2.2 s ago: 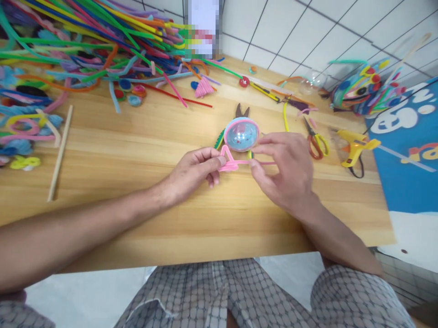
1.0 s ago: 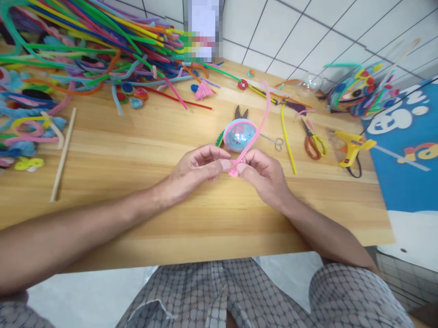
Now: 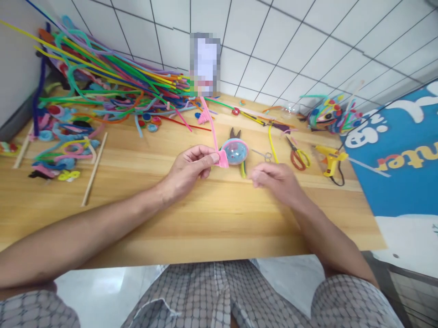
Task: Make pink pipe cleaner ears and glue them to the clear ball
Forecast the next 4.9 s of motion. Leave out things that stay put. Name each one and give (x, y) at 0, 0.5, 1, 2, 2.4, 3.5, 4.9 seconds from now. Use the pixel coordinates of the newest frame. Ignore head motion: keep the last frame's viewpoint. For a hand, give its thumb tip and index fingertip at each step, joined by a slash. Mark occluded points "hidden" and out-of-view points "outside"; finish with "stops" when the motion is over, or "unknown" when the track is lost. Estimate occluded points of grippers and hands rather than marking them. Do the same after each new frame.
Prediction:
pink pipe cleaner with folded triangular end: (223, 159) (226, 163) (244, 161) (303, 158) (293, 144) (272, 130) (277, 138)
left hand: (223, 155)/(216, 158) (228, 161)/(221, 163) (252, 163)/(237, 164) (317, 160)/(289, 163) (298, 139)/(281, 152) (283, 136)/(266, 136) (292, 140)/(276, 144)
right hand: (252, 172)/(252, 182) (272, 177)/(275, 171) (245, 168)/(247, 159) (301, 161)/(294, 155) (287, 148)/(290, 141) (274, 126)/(271, 130) (287, 121)/(278, 142)

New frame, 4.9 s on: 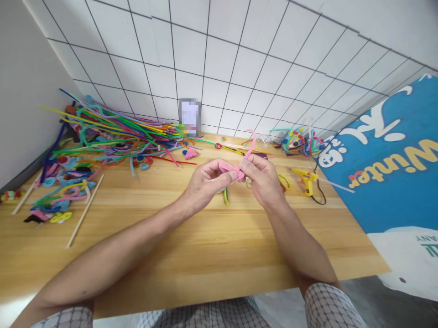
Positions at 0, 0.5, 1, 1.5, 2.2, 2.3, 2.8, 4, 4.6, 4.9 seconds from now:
pink pipe cleaner with folded triangular end: (235, 171) (236, 170) (236, 169) (234, 165) (204, 143) (198, 141) (159, 125) (202, 137) (229, 157) (231, 161)
left hand: (242, 173)/(236, 176) (238, 171)/(231, 174) (242, 174)/(235, 171) (237, 169)/(236, 159) (207, 143)/(206, 138) (202, 141)/(202, 136) (147, 130)/(169, 131) (204, 135)/(201, 143) (233, 154)/(225, 162) (235, 161)/(227, 168)
right hand: (237, 159)/(241, 173) (245, 164)/(237, 163) (239, 169)/(233, 167) (235, 170)/(230, 167) (210, 142)/(203, 149) (205, 140)/(198, 147) (170, 124)/(159, 128) (207, 136)/(197, 128) (230, 152)/(226, 148) (232, 159)/(227, 154)

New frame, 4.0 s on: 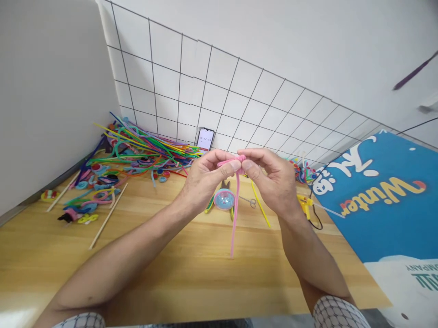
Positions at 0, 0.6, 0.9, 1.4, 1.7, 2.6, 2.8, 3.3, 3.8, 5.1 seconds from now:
pink pipe cleaner with folded triangular end: (239, 161) (247, 177) (247, 180) (246, 183) (245, 184) (256, 170) (252, 172) (244, 174) (241, 174) (245, 187)
left hand: (244, 161)/(236, 165) (252, 174)/(243, 180) (252, 180)/(243, 185) (251, 187)/(244, 190) (247, 189)/(244, 190) (255, 192)/(253, 195) (252, 188)/(248, 183) (248, 177)/(242, 177) (245, 173)/(238, 180) (249, 191)/(241, 196)
right hand: (241, 161)/(235, 155) (248, 173)/(244, 170) (248, 178)/(244, 175) (249, 180)/(246, 181) (248, 181)/(245, 182) (258, 170)/(257, 170) (254, 172)/(253, 172) (244, 178)/(244, 181) (242, 177)/(241, 181) (245, 179)/(246, 185)

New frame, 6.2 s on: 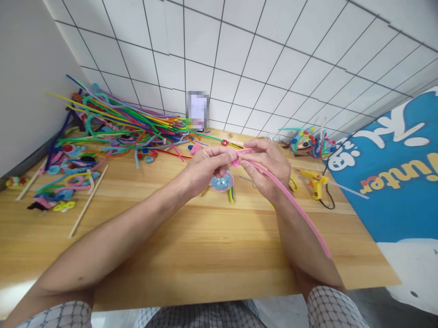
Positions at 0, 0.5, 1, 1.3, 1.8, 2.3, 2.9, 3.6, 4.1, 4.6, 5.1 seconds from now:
left hand: (242, 155)/(233, 164) (243, 152)/(233, 162) (244, 153)/(236, 159) (248, 156)/(236, 163) (246, 155)/(236, 161) (247, 157)/(237, 162) (250, 160)/(240, 163) (251, 159)/(236, 164) (241, 147)/(229, 164) (245, 155)/(232, 163) (242, 151)/(229, 165)
right hand: (239, 160)/(235, 158) (244, 159)/(239, 153) (240, 163)/(246, 170) (239, 164)/(247, 172) (238, 162)/(244, 167) (237, 162)/(244, 166) (234, 162)/(238, 162) (232, 163)/(237, 164) (239, 160)/(242, 165) stops

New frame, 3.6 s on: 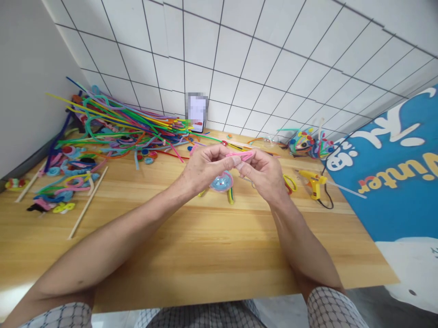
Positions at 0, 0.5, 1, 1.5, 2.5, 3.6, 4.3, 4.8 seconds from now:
left hand: (250, 160)/(236, 165) (240, 148)/(228, 164) (244, 155)/(232, 164) (241, 151)/(228, 166) (237, 155)/(227, 167) (233, 155)/(232, 162) (242, 157)/(233, 165) (244, 154)/(233, 163)
right hand: (232, 164)/(237, 164) (239, 161)/(241, 165) (238, 163)/(240, 166) (239, 162)/(240, 166) (242, 159)/(239, 151) (236, 158)/(235, 161) (234, 161)/(236, 156) (234, 161)/(237, 155)

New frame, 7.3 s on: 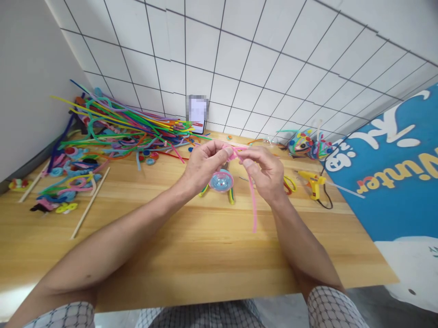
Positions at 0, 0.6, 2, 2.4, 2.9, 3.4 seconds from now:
left hand: (236, 150)/(230, 156) (238, 150)/(233, 157) (237, 152)/(233, 159) (243, 152)/(233, 160) (242, 150)/(233, 158) (245, 153)/(235, 158)
right hand: (243, 160)/(237, 157) (237, 158)/(246, 148) (237, 161)/(231, 157) (239, 160)/(230, 157) (241, 158)/(250, 155) (237, 159)/(240, 163)

